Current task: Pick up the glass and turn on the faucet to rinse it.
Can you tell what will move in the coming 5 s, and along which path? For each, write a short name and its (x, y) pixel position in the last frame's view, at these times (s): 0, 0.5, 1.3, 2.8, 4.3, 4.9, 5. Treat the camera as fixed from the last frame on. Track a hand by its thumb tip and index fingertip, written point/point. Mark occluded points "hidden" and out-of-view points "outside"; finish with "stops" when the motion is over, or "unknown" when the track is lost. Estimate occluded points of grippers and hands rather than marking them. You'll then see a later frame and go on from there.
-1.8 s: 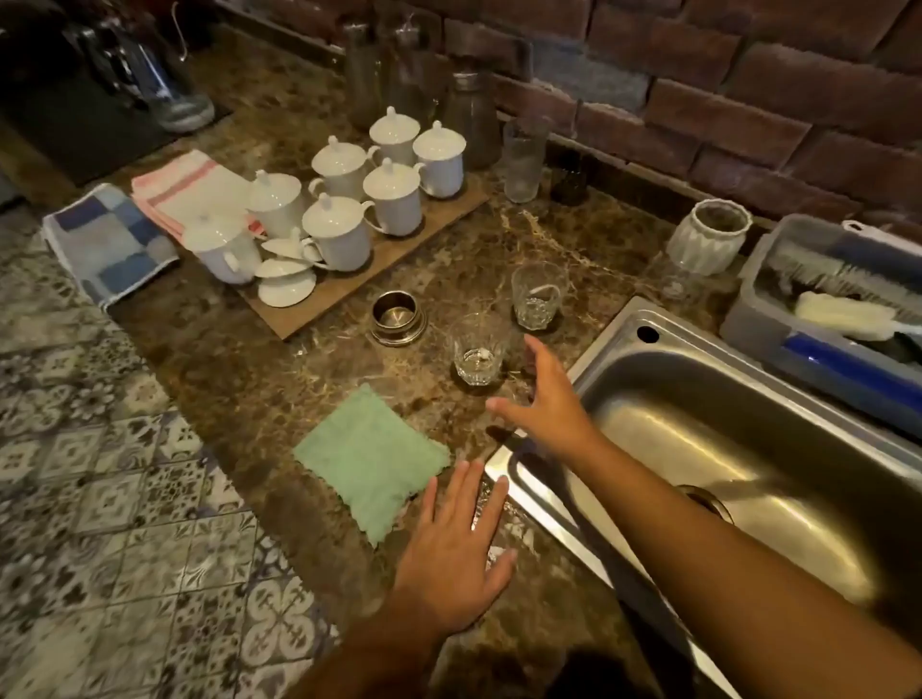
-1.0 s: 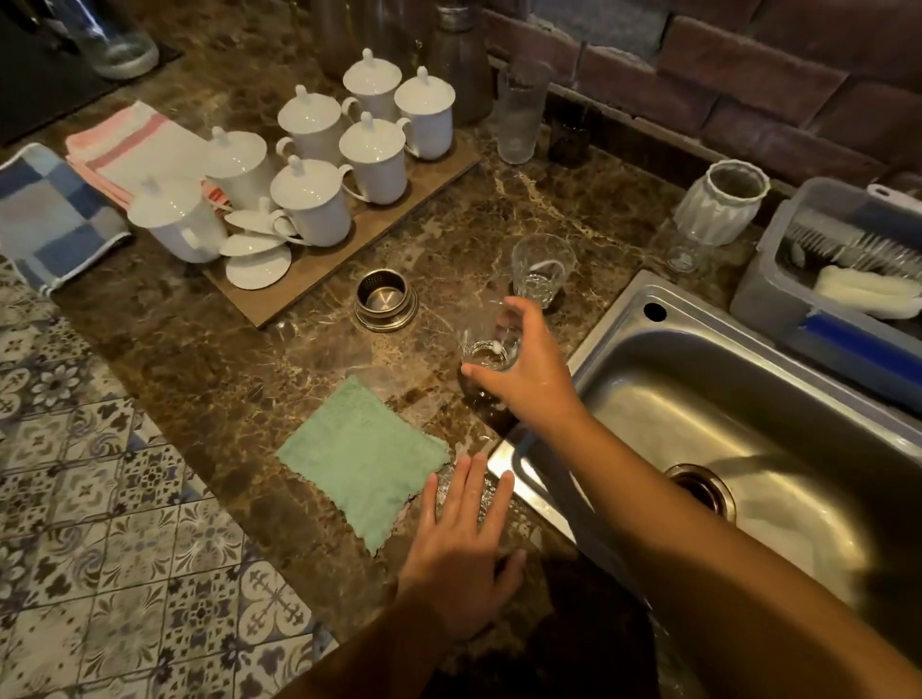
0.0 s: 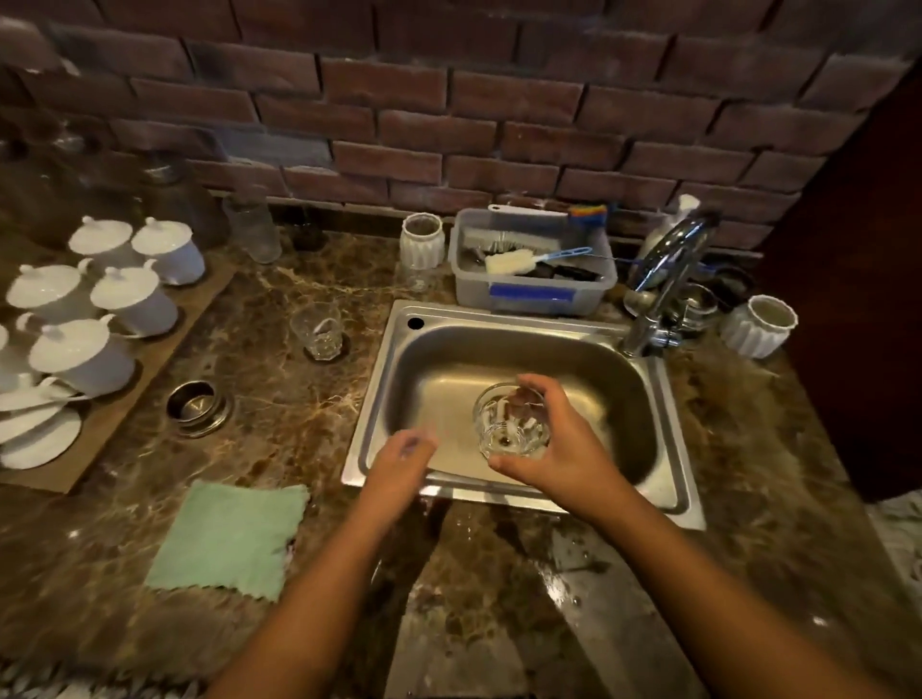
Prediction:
short clear drinking glass: (511, 422) (555, 413) (585, 357) (593, 343) (581, 355) (570, 357) (569, 357)
chrome faucet lever: (670, 334) (670, 334) (679, 326) (667, 326) (684, 315) stops
left hand: (445, 435)/(436, 434) (574, 439)/(558, 385) (605, 371)/(583, 347) (613, 352)/(590, 329) (598, 346)/(581, 338) (543, 328)/(573, 349) (553, 336)/(582, 360)
right hand: (485, 463)/(514, 380) (534, 448)/(551, 358) (688, 324)/(684, 323) (689, 298)/(659, 322) (596, 355)/(580, 336) (571, 376)/(560, 375) (568, 377)/(556, 376)

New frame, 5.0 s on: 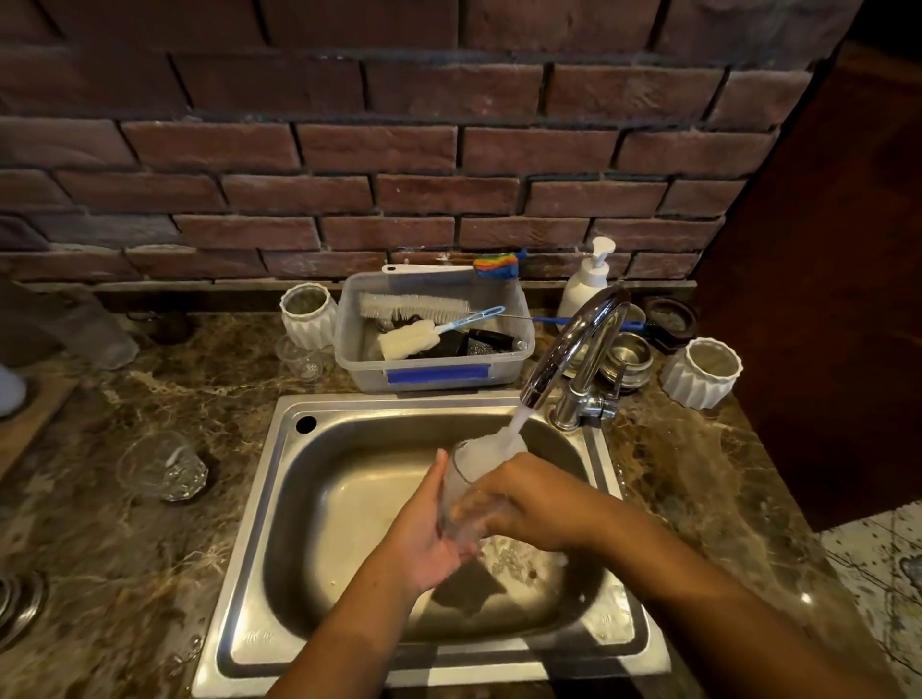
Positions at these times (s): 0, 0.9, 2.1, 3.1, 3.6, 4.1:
short clear drinking glass: (475, 480) (489, 466) (475, 468) (496, 453) (481, 459) (486, 464)
left hand: (453, 453)/(496, 473) (473, 446)/(495, 462) (470, 451)/(489, 466) (463, 444)/(488, 451) (471, 449)/(494, 465) (475, 446)/(501, 467)
right hand: (468, 525)/(456, 517) (463, 492)/(470, 510) (451, 494)/(454, 515) (458, 447)/(457, 479) (465, 499)/(466, 503) (463, 493)/(466, 509)

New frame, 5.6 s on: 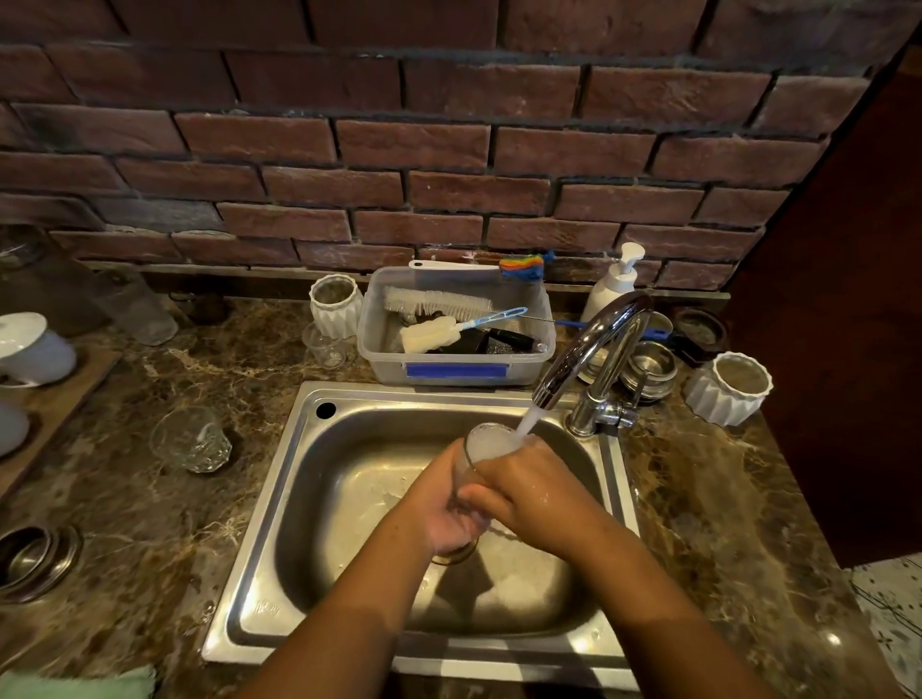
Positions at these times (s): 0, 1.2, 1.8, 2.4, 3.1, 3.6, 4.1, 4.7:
short clear drinking glass: (487, 457) (484, 464) (492, 466) (497, 479) (490, 467) (492, 457) (487, 459) (494, 465)
left hand: (486, 439)/(501, 464) (469, 427)/(479, 434) (489, 445)/(513, 460) (478, 442)/(491, 453) (474, 439)/(485, 442) (466, 435)/(482, 439) (477, 441)/(497, 456) (478, 448)/(500, 466)
right hand: (457, 487)/(457, 497) (489, 436)/(484, 428) (467, 483)/(488, 400) (483, 473)/(470, 466) (477, 458)/(464, 465) (474, 460)/(465, 477) (474, 487)/(463, 495) (474, 498)/(465, 498)

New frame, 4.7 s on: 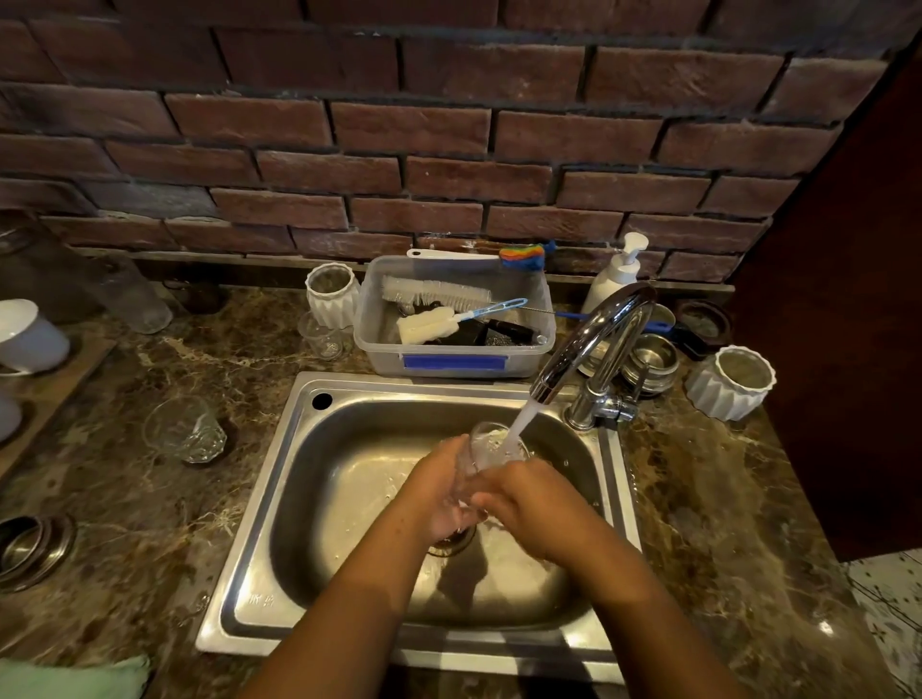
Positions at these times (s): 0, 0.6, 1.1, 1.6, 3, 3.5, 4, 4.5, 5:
short clear drinking glass: (491, 458) (495, 450) (502, 457) (492, 450) (482, 452) (483, 463) (483, 473) (479, 474) (487, 474)
left hand: (475, 442)/(497, 459) (476, 424)/(497, 443) (492, 428)/(502, 435) (473, 417)/(487, 429) (465, 415)/(514, 436) unknown
right hand: (470, 493)/(461, 492) (483, 463)/(480, 482) (506, 434)/(485, 449) (488, 428)/(474, 445) (479, 410)/(484, 411) unknown

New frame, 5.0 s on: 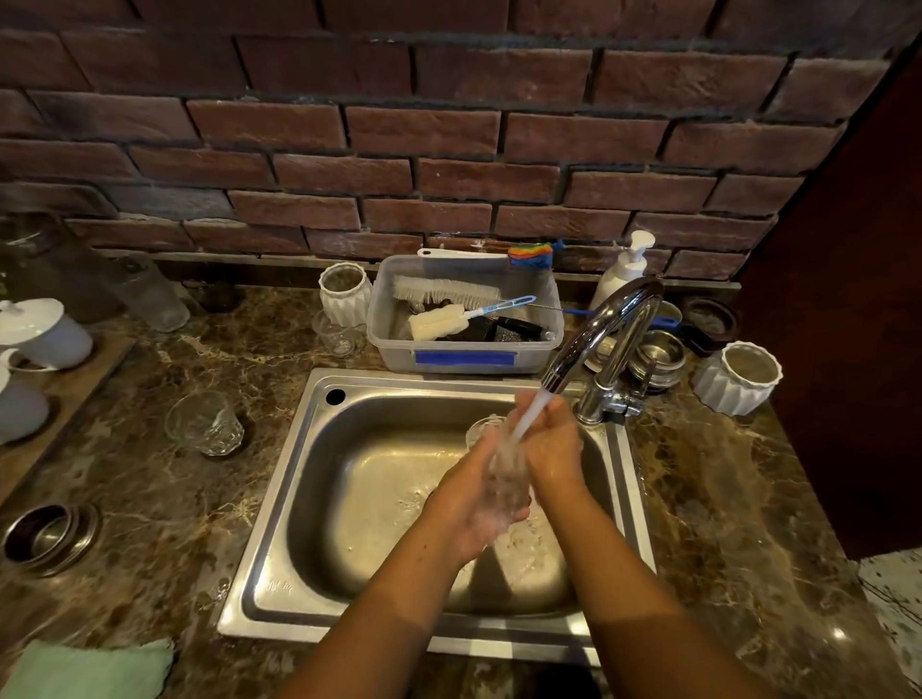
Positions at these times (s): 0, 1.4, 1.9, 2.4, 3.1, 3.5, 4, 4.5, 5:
left hand: (497, 428)/(525, 441) (483, 428)/(524, 453) (492, 417)/(521, 436) (484, 423)/(527, 440) (495, 430)/(519, 440) (480, 439)/(518, 460) (484, 422)/(514, 440) (477, 435)/(521, 461) (487, 421)/(512, 439)
right hand: (529, 398)/(513, 404) (486, 404)/(493, 419) (518, 402)/(499, 412) (484, 393)/(492, 414) (478, 432)/(485, 418) (498, 389)/(499, 407) (491, 409)/(489, 418) (508, 389)/(509, 418) (514, 391)/(508, 402)

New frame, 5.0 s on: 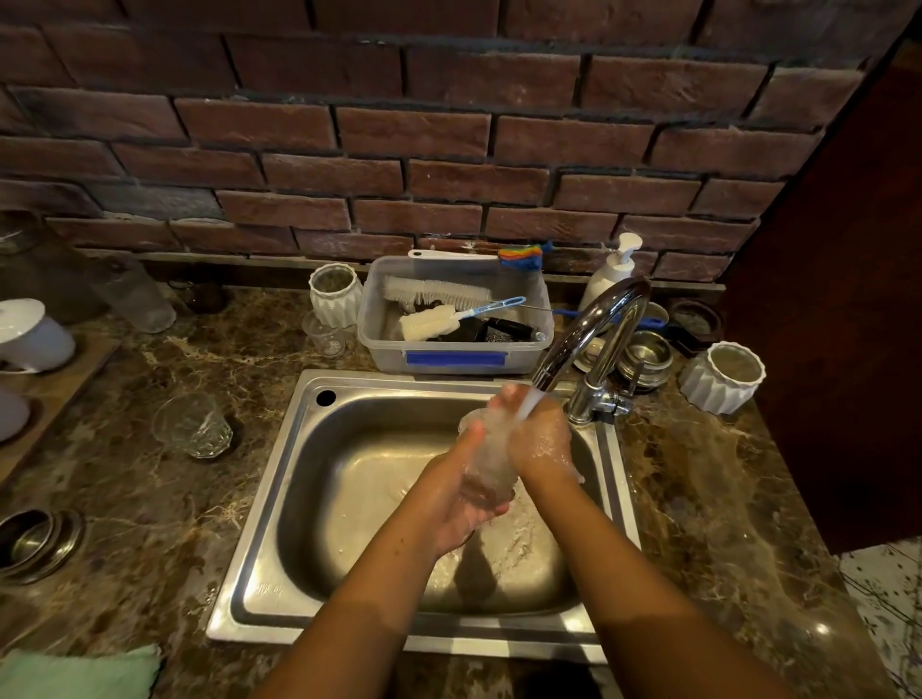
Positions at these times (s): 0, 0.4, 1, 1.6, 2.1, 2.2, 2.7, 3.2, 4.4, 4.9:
short clear drinking glass: (488, 455) (480, 460) (475, 460) (485, 448) (503, 464) (510, 459) (503, 467) (490, 471) (486, 490) (469, 556)
left hand: (479, 419)/(504, 437) (472, 429)/(504, 452) (472, 437)/(502, 451) (466, 431)/(492, 440) (472, 432)/(482, 440) (477, 437)/(486, 440) (476, 440)/(484, 442) (462, 440)/(454, 429) (468, 450)/(457, 424) (463, 495)/(475, 518)
right hand: (505, 390)/(499, 401) (481, 408)/(486, 434) (485, 411)/(484, 429) (471, 460)/(492, 424) (478, 493)/(507, 430) (483, 490)/(511, 427) (477, 504)/(499, 435) (470, 507)/(491, 441) (469, 508)/(482, 453) (460, 529)/(457, 534)

